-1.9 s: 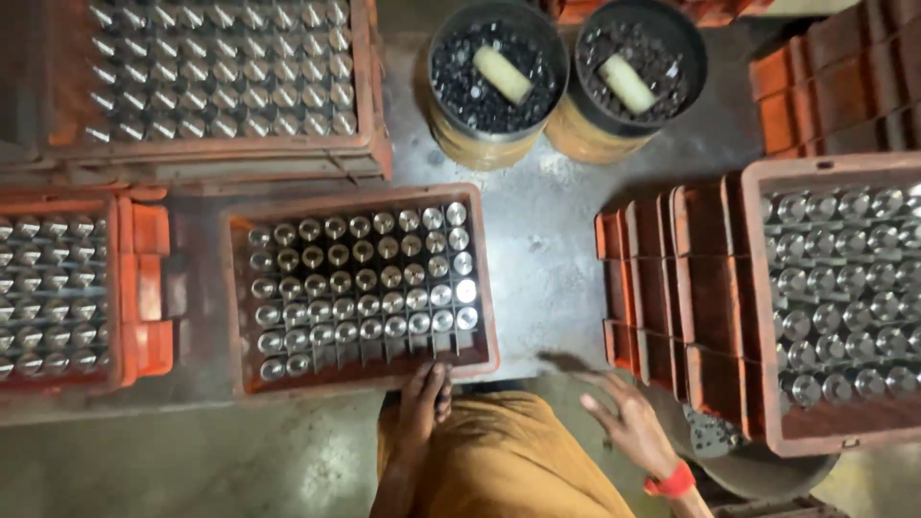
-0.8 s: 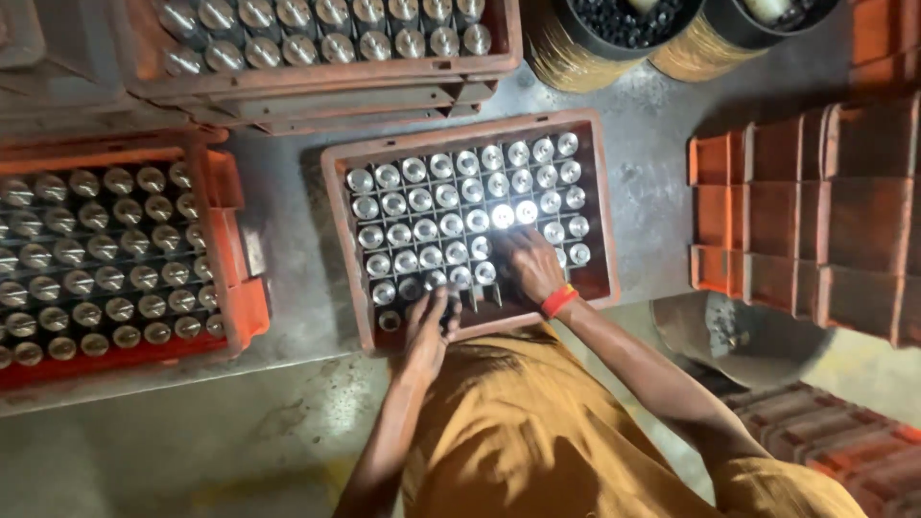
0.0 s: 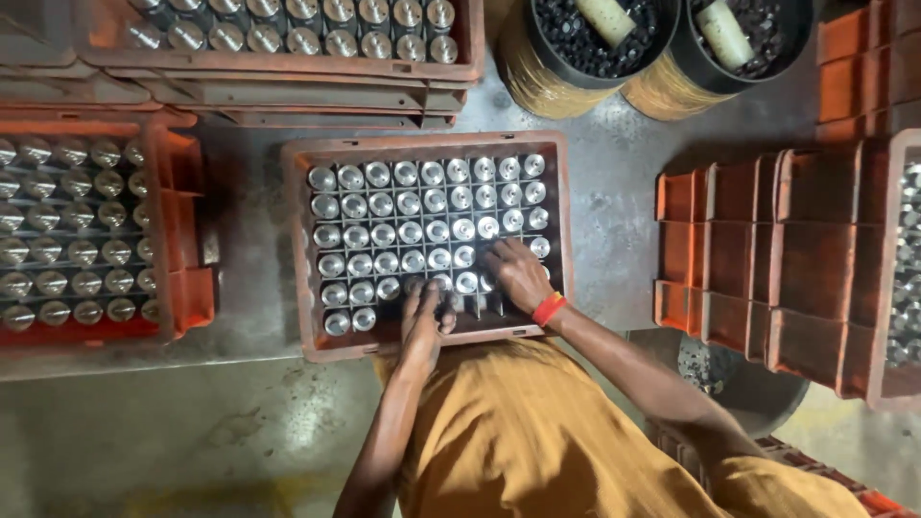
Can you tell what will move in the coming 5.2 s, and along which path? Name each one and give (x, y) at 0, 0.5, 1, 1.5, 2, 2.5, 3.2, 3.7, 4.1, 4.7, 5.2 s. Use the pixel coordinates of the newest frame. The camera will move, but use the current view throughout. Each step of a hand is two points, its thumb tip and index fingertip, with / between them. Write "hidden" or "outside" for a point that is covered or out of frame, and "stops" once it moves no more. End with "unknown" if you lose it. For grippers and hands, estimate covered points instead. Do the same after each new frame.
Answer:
handful of small black caps: (443, 307) (463, 323) (457, 312) (464, 329) (448, 331) hidden hidden hidden (571, 165) (447, 299) (430, 295)
left hand: (433, 287)/(440, 285) (465, 301)/(472, 294) (443, 288)/(454, 294) (460, 300)/(468, 302) (443, 307)/(447, 305) (379, 302)/(360, 299) (369, 307)/(363, 309) (373, 297)/(366, 297) (406, 291)/(401, 281) (427, 268)/(455, 259) (407, 276)/(426, 265)
right hand: (497, 268)/(486, 256) (480, 308)/(474, 294) (519, 262)/(511, 248) (509, 288)/(507, 272) (534, 262)/(527, 252) (505, 251)/(509, 237) (519, 57)/(530, 57) outside/(568, 0) (574, 122)/(560, 138) (435, 284)/(436, 277) (500, 225)/(497, 211)

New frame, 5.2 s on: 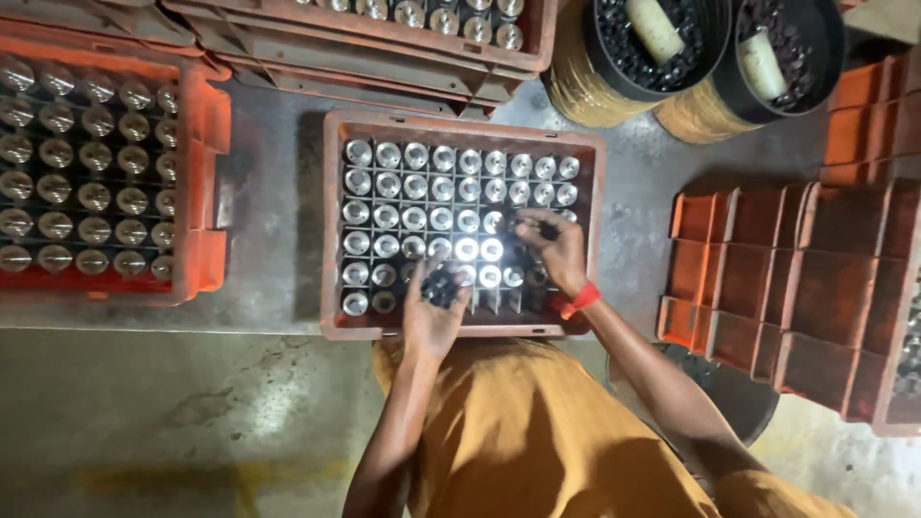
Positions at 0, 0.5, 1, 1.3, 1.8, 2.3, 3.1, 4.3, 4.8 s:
handful of small black caps: (440, 288) (432, 294) (470, 312) (475, 308) (452, 315) (483, 323) (453, 310) (464, 312) (449, 316)
left hand: (420, 266)/(439, 256) (418, 269)/(433, 270) (453, 271)/(459, 270) (464, 273)/(479, 283) (449, 282)/(459, 283) (489, 298)/(494, 282) (453, 278)/(465, 271) (468, 285)/(475, 271) (446, 288)/(454, 289)
right hand: (517, 226)/(516, 211) (495, 231)/(480, 217) (472, 301)/(472, 285) (505, 286)/(506, 276) (518, 240)/(508, 225) (500, 304)/(491, 288) (532, 235)/(529, 218) (539, 256)/(538, 245) (514, 245)/(511, 238)

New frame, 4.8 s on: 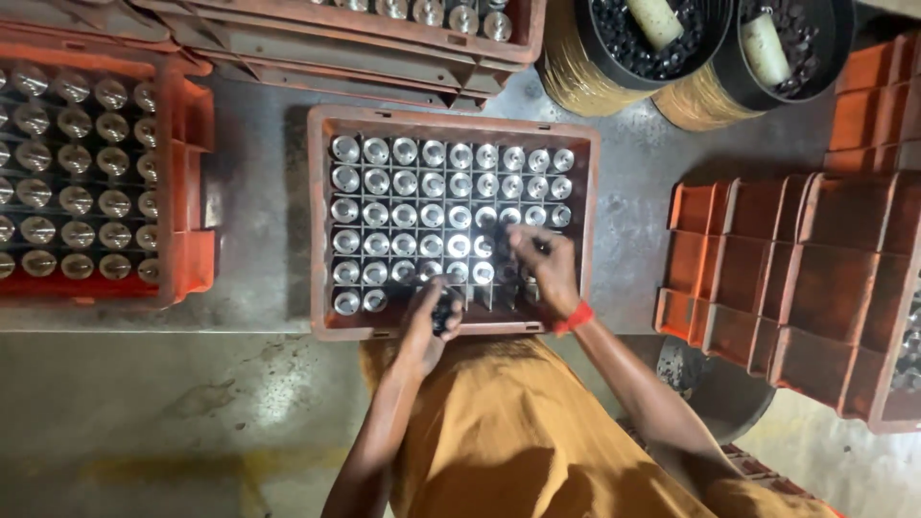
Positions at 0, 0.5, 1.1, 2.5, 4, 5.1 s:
handful of small black caps: (445, 311) (424, 310) (428, 304) (441, 327) (420, 318) (414, 370)
left hand: (441, 283)/(449, 282) (414, 275)/(434, 268) (419, 284)/(435, 281) (422, 309)/(438, 311) (405, 299)/(424, 297) (395, 356)/(413, 350)
right hand: (510, 238)/(506, 231) (483, 199)/(481, 178) (518, 203)/(512, 188) (526, 189)/(516, 179) (569, 229)/(567, 214) (502, 347)/(483, 337)

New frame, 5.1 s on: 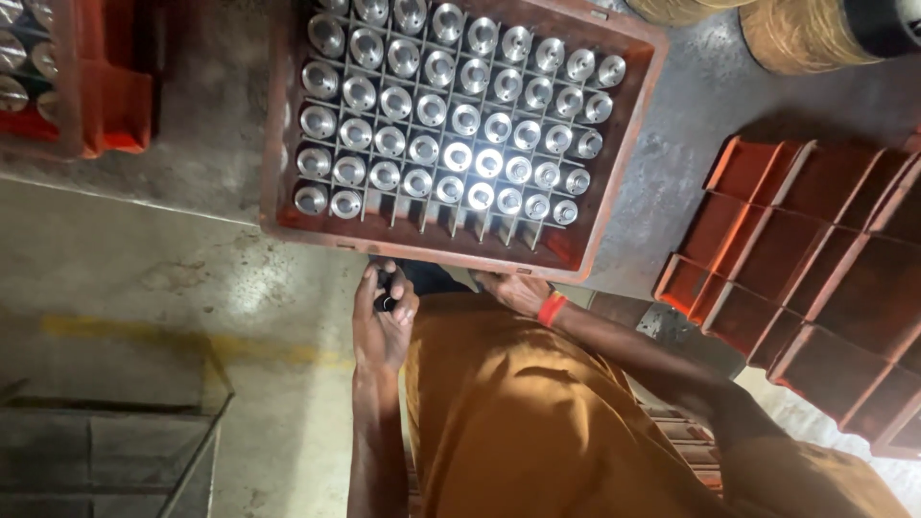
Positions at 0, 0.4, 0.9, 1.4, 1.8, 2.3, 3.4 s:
handful of small black caps: (386, 292) (375, 258) (353, 212) (413, 183) (424, 198) (422, 208) (435, 227)
left hand: (367, 273)/(388, 270) (357, 234)/(379, 236) (341, 181)/(360, 179) (415, 156)/(426, 138) (424, 174)/(437, 168) (419, 180)/(434, 179) (446, 212)/(447, 177)
right hand: (486, 284)/(468, 270) (509, 208)/(510, 195) (515, 64)/(506, 44) (479, 127)/(481, 99) (551, 96)/(554, 67) (530, 104)/(531, 75) (491, 186)/(484, 170)

